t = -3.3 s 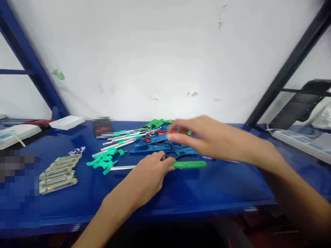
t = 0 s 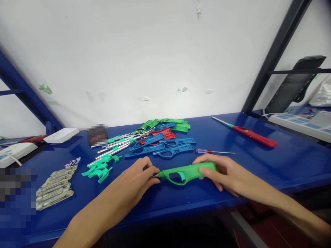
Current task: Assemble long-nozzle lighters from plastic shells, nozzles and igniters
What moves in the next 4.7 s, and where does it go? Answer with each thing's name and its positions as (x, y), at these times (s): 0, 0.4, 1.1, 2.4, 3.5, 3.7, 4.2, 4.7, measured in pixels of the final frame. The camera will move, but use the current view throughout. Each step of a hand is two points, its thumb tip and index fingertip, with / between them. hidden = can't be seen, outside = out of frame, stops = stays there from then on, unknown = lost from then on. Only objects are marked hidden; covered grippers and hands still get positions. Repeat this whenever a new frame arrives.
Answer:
green lighter shell half: (188, 172) (191, 172) (193, 171) (194, 165) (195, 166) stops
metal nozzle with teal collar: (156, 176) (129, 179) (134, 184) (134, 184) (134, 185) (134, 185) (133, 181) (134, 181)
left hand: (157, 178)/(158, 182) (182, 187)/(178, 160) (190, 176)/(190, 178) (188, 171)/(187, 170) (189, 171)/(189, 171) (190, 172)/(189, 171) (187, 171)/(188, 172) (189, 175)/(190, 172)
right hand: (198, 172)/(192, 165) (196, 177)/(193, 166) (198, 176)/(195, 166) (208, 163)/(197, 153) (209, 162)/(199, 159) (211, 163)/(200, 160) (217, 164)/(200, 157) (216, 158)/(204, 153)

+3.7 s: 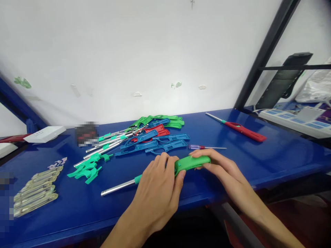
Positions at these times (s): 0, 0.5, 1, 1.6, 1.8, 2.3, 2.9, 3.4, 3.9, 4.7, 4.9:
green lighter shell half: (187, 163) (186, 164) (188, 164) (188, 164) (188, 164) (189, 164) (189, 164) (189, 161) (189, 156) (186, 155) (178, 147)
green lighter shell half: hidden hidden hidden hidden hidden hidden hidden hidden (196, 158) (190, 161) (189, 161)
metal nozzle with teal collar: (123, 185) (122, 181) (123, 181) (123, 181) (123, 180) (124, 179) (124, 177) (123, 180) (125, 183) (109, 185) (126, 179)
left hand: (182, 169)/(182, 168) (179, 168)/(180, 169) (180, 172)/(182, 169) (181, 170)/(181, 170) (181, 169)/(181, 170) (181, 170)/(182, 169) (181, 170)/(182, 168) (180, 173)/(184, 161) (176, 179)/(183, 147) (171, 169)/(174, 156) (163, 159)/(162, 171)
right hand: (202, 159)/(192, 156) (208, 160)/(192, 154) (207, 155)/(196, 149) (206, 155)/(200, 152) (205, 154)/(200, 151) (208, 156)/(200, 153) (208, 159)/(200, 147) (197, 164)/(195, 144) (181, 160)/(182, 141) (179, 160)/(179, 147) (179, 162)/(177, 151)

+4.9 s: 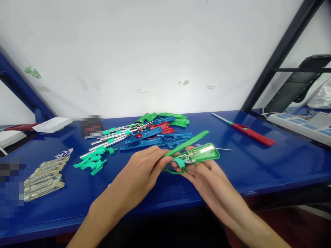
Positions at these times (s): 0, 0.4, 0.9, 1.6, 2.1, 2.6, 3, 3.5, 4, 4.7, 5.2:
green lighter shell half: (185, 145) (174, 138) (176, 194) (175, 179) stops
green lighter shell half: (195, 160) (190, 158) (191, 151) (193, 156) (190, 160) (189, 161) (188, 164) (183, 168) (183, 169) (181, 167) (179, 168)
metal nozzle with teal collar: (132, 172) (156, 166) (156, 158) (151, 154) (126, 157) (124, 159) (127, 154) (128, 153) (128, 153) (162, 158) (137, 154)
teal plastic trigger: (180, 162) (178, 160) (182, 152) (181, 155) (175, 159) (174, 160) (172, 161) (169, 162) (169, 163) (152, 157) (124, 155)
clear lighter fuel tank: (202, 152) (199, 151) (201, 144) (204, 152) (200, 157) (199, 158) (196, 160) (190, 161) stops
left hand: (169, 155)/(167, 168) (156, 143)/(159, 148) (157, 172)/(156, 188) (153, 166)/(154, 171) (166, 160)/(174, 153) (162, 156)/(169, 159) (157, 157)/(165, 161) (155, 158)/(162, 163) (154, 160)/(163, 163) (143, 153)/(145, 159) unknown
right hand: (186, 160)/(183, 149) (188, 157)/(183, 144) (193, 151)/(193, 135) (192, 158)/(196, 148) (188, 160)/(189, 152) (189, 158)/(188, 152) (188, 159)/(187, 157) (186, 161)/(182, 159) (185, 163)/(182, 162) (187, 162)/(184, 161) (187, 165)/(184, 163)

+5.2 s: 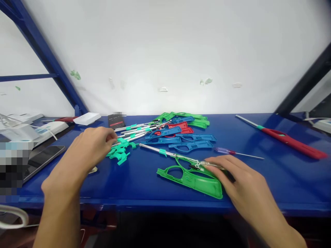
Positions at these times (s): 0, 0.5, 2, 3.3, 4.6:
metal nozzle with teal collar: (158, 150) (158, 150) (148, 147) (142, 140) (141, 145)
teal plastic trigger: (146, 150) (120, 145) hidden hidden hidden

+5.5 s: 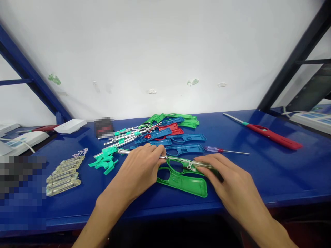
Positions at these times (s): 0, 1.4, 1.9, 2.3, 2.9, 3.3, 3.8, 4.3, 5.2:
green lighter shell half: (188, 169) (192, 171) (192, 170) (190, 169) (191, 170) (192, 170) (196, 172) (191, 170) (193, 168)
metal nozzle with teal collar: (125, 152) (127, 160) (124, 160) (123, 170) (127, 173) (127, 180) (134, 187) (128, 181) (113, 167)
clear lighter fuel tank: (202, 165) (204, 165) (203, 165) (201, 166) (201, 167) (202, 167) (203, 168) (203, 167) (210, 172)
left hand: (159, 159)/(161, 160) (171, 167)/(170, 158) (169, 155)/(167, 157) (171, 153)/(169, 158) (177, 155)/(175, 161) (183, 164)/(182, 162) (187, 164)/(179, 176) (178, 157)/(174, 167) (170, 159)/(171, 167)
right hand: (201, 165)/(196, 163) (202, 166)/(196, 162) (201, 166)/(196, 161) (197, 169)/(193, 165) (197, 169)/(193, 164) (198, 168)/(193, 164) (199, 168)/(194, 164) (199, 168)/(194, 163) (203, 172)/(192, 160)

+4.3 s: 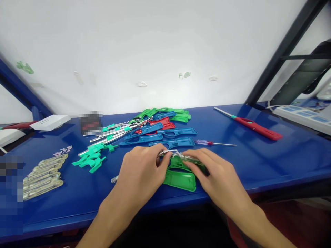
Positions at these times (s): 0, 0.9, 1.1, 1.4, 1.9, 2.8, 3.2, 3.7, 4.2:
metal nozzle with teal collar: (115, 179) (95, 166) (89, 166) (115, 136) (89, 132) (120, 124) (123, 125) hidden hidden
clear lighter fuel tank: (192, 161) (198, 164) (199, 165) (211, 156) (212, 157) (215, 156) (210, 163) (205, 159) (196, 174)
left hand: (168, 152)/(164, 162) (158, 154)/(159, 162) (154, 153)/(157, 161) (115, 137)/(118, 141) (86, 127)/(78, 144) (125, 128)/(125, 122) (125, 130)/(124, 124) (149, 134)/(155, 132) (180, 174)/(182, 176)
right hand: (188, 162)/(183, 157) (192, 164)/(181, 154) (193, 166)/(183, 156) (204, 156)/(200, 146) (204, 158)/(202, 145) (208, 155)/(202, 143) (202, 162)/(196, 149) (200, 162)/(196, 149) (198, 174)/(195, 164)

